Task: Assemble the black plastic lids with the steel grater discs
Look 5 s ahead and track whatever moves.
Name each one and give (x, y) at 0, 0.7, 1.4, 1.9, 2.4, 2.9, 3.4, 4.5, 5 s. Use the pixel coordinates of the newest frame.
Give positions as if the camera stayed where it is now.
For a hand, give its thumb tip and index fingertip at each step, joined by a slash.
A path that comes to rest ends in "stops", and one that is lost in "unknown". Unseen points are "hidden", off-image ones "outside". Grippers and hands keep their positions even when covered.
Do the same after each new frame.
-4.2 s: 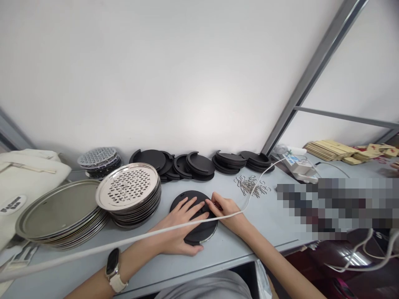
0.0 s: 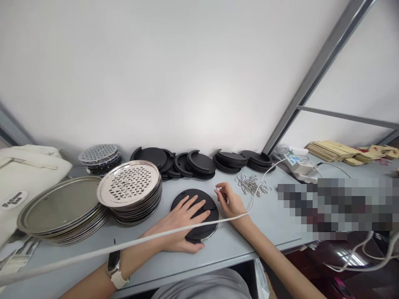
small metal wire hook: (217, 189) (213, 194) (213, 198) stops
right hand: (217, 191)/(217, 189) (214, 195)/(215, 200) (213, 199)/(216, 208) stops

